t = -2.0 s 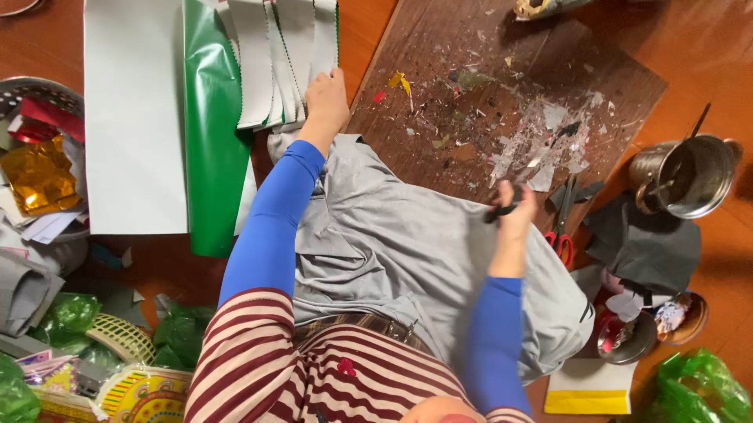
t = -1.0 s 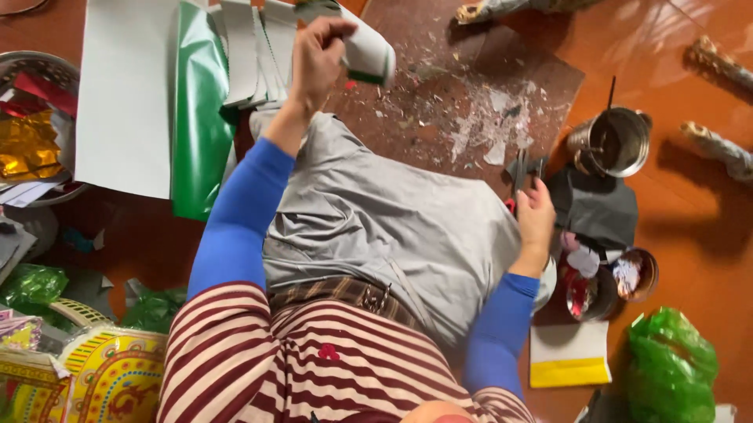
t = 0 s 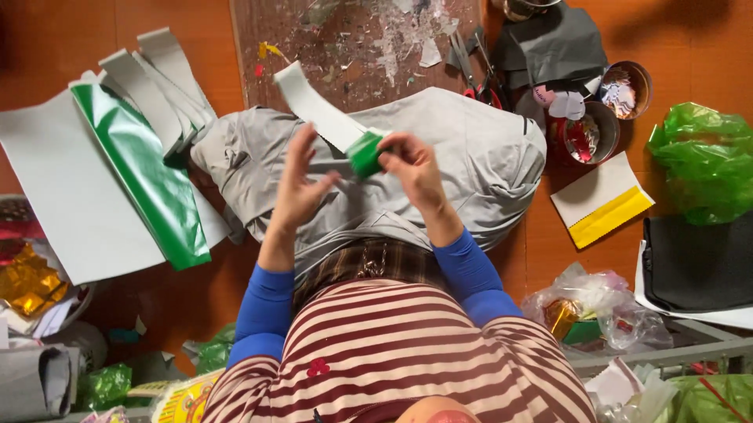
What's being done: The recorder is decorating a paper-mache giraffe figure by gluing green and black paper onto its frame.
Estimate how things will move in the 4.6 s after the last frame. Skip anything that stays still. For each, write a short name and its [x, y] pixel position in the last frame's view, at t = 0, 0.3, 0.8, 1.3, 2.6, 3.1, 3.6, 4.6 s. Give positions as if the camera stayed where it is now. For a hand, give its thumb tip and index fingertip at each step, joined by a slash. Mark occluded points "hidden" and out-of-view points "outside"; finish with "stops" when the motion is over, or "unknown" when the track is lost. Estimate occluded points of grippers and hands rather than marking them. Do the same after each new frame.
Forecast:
green and white paper strip: [341, 129] [346, 148] [435, 161] [547, 206] [422, 209] stops
green and white paper strip: [341, 129] [350, 148] [438, 161] [491, 200] hidden hidden hidden hidden
black paper sheet: [551, 47] [551, 47] [551, 47] [551, 47] [551, 47] [551, 47] [551, 47] [558, 62]
left hand: [328, 166]/[303, 124] [354, 181]/[357, 154] [386, 195]/[393, 163] [390, 189]/[400, 171] [306, 78]/[303, 74] [301, 86]/[299, 85] [309, 102]/[303, 104] [370, 196]/[373, 184]
right hand: [383, 157]/[382, 148] [379, 189]/[387, 134] [450, 158]/[450, 126] [662, 209]/[681, 206] outside outside [355, 107]/[367, 66] [522, 85]/[535, 76]

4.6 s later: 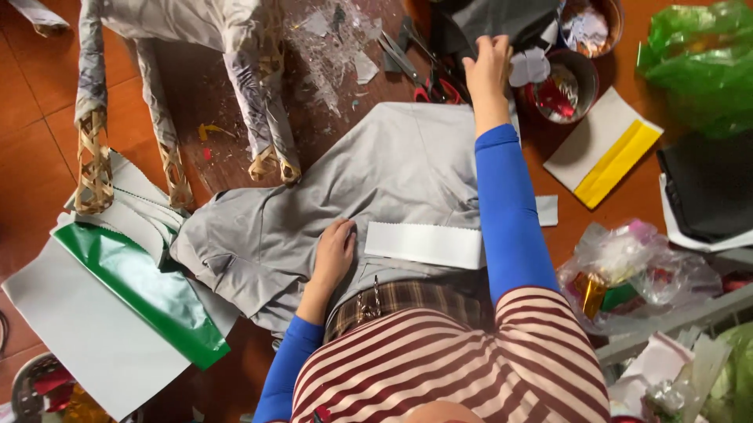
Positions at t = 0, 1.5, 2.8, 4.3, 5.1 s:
paper-mache giraffe figure: [188, 24] [188, 24] [188, 24] [188, 24] [255, 69]
black paper sheet: [494, 21] [405, 89] [338, 214] [261, 187] [286, 163]
left hand: [353, 234]/[351, 222] [288, 181]/[270, 168] [316, 220]/[311, 202] [248, 189]/[278, 176] [273, 159]/[251, 161]
right hand: [467, 58]/[476, 44] [395, 109]/[387, 86] [336, 201]/[329, 198] [316, 192]/[297, 183] [285, 155]/[292, 155]

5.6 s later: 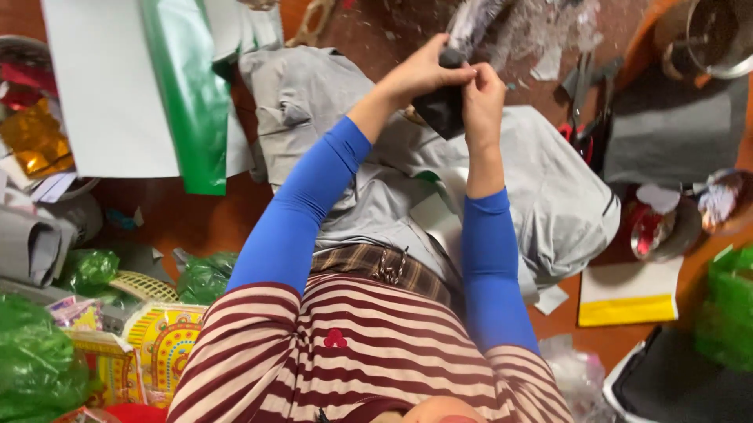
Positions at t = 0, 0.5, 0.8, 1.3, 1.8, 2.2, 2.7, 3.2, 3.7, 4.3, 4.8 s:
paper-mache giraffe figure: [473, 24] [482, 46] [496, 49] [500, 47] [509, 55] [517, 60] [514, 59] [515, 57] [514, 51] [517, 27] outside
black paper sheet: [442, 103] [458, 112] [458, 107] [448, 99] [460, 101] [463, 104] [466, 102] [468, 87] [472, 85] [451, 91] [438, 96]
left hand: [472, 72]/[462, 40] [475, 80]/[474, 59] [481, 82]/[474, 76] [474, 70]/[477, 65] [480, 86]/[480, 63] [482, 80]/[477, 63] [478, 72]/[472, 66] [468, 111]/[470, 41] [472, 99]/[472, 70] [482, 78]/[477, 79] [465, 83]/[465, 90]
right hand: [466, 64]/[462, 77] [439, 134]/[427, 132] [469, 100]/[469, 103] [476, 83]/[490, 68] [496, 110]/[501, 111] [473, 130]/[486, 114] [470, 120]/[476, 109] [474, 98]/[468, 103] [481, 104]/[481, 106] [469, 76]/[479, 68] [451, 69]/[470, 47]

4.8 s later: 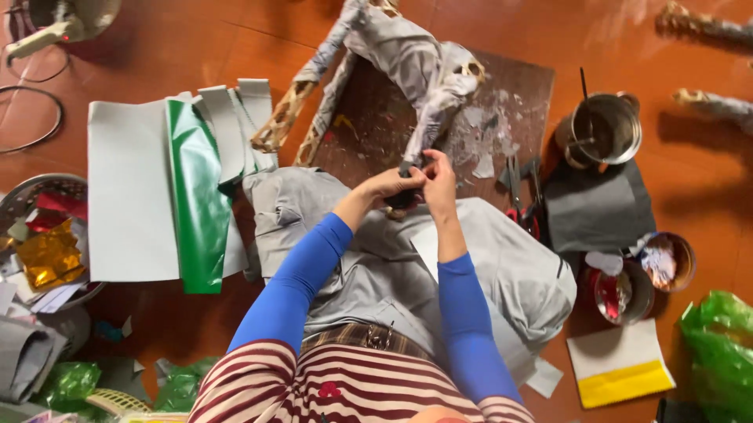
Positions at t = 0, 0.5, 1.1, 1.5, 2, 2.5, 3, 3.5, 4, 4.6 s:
paper-mache giraffe figure: [412, 68] [393, 52] [396, 61] [390, 62] [394, 68] [394, 71] [400, 73] [397, 59] [457, 80] [468, 41]
green and white paper strip: [427, 249] [427, 249] [422, 271] [425, 302] [428, 308] [438, 304] [457, 294] [457, 311] [515, 327] [611, 264]
black paper sheet: [405, 188] [407, 175] [402, 186] [401, 184] [398, 186] [404, 190] [409, 185] [412, 187] [427, 191] [439, 188]
left hand: [423, 177]/[425, 183] [422, 170]/[424, 171] [422, 174]/[421, 176] [421, 170]/[417, 175] [419, 172]/[413, 174] [424, 178]/[418, 181] [427, 173]/[421, 170] [431, 181]/[425, 178] [447, 183]/[443, 181] [456, 177]/[457, 170]
right hand: [412, 168]/[424, 153] [398, 187]/[426, 149] [431, 284]/[441, 254] [440, 285]/[444, 253] [432, 300]/[437, 263] [450, 281]/[448, 271] [472, 268]/[473, 265] [471, 283]/[473, 272] [534, 290]/[557, 264] [611, 224]/[608, 227]

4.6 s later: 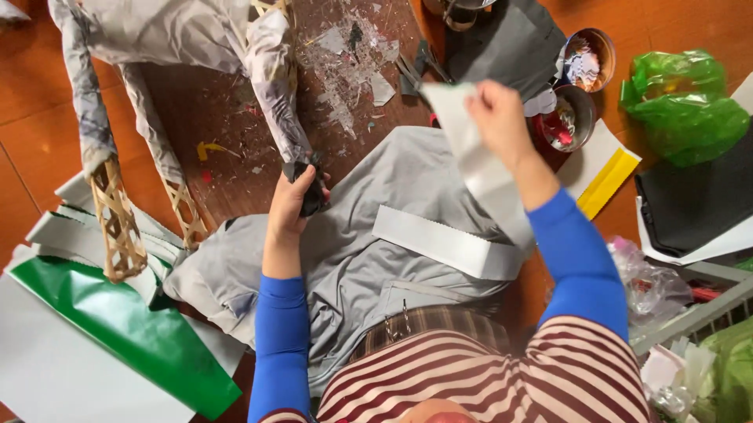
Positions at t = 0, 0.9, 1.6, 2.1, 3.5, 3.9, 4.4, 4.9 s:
paper-mache giraffe figure: [188, 35] [177, 10] [278, 122] [284, 135] [292, 147] [293, 143] [293, 145] [290, 148]
green and white paper strip: [480, 159] [532, 126] [371, 158] [365, 163] [367, 147] [371, 143] [354, 152] [260, 173]
black paper sheet: [307, 188] [313, 185] [308, 199] hidden hidden hidden [322, 210] [307, 217]
left hand: [310, 167]/[309, 156] [318, 168]/[317, 153] [273, 167]/[277, 153] [283, 183]/[288, 182] [320, 192]/[293, 167] [317, 180]/[293, 161] [294, 189]/[293, 172] [223, 159]/[183, 151]
right hand: [466, 99]/[467, 102] outside [314, 187]/[286, 168] [307, 200]/[298, 172] [323, 171]/[320, 173] [336, 181]/[338, 193] [294, 168]/[299, 191] [285, 188]/[302, 139]

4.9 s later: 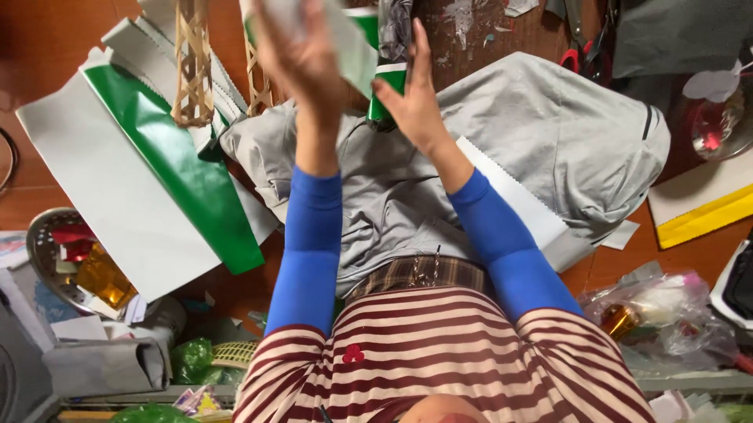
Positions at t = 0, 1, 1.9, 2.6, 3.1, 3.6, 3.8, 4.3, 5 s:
paper-mache giraffe figure: [395, 29] [374, 3] outside outside outside outside outside outside outside
green and white paper strip: [351, 49] [441, 54] [335, 35] [441, 7] outside [355, 64] [318, 37] [438, 5] [341, 32]
black paper sheet: [382, 123] hidden [366, 128] hidden hidden [381, 146] [384, 151] [369, 147] [376, 149]
left hand: [315, 13]/outside [385, 80]/[360, 44] outside [389, 35]/outside [380, 71]/[342, 27] [382, 70]/[329, 37] [319, 19]/outside [370, 43]/[329, 12] [392, 60]/[334, 14]
right hand: [372, 80]/[414, 22] [414, 79]/[399, 89] [359, 39]/[360, 44] [406, 49]/[392, 53] [380, 53]/[375, 42] [350, 30]/[338, 31] [351, 43]/[349, 43] [408, 19]/[399, 33] outside

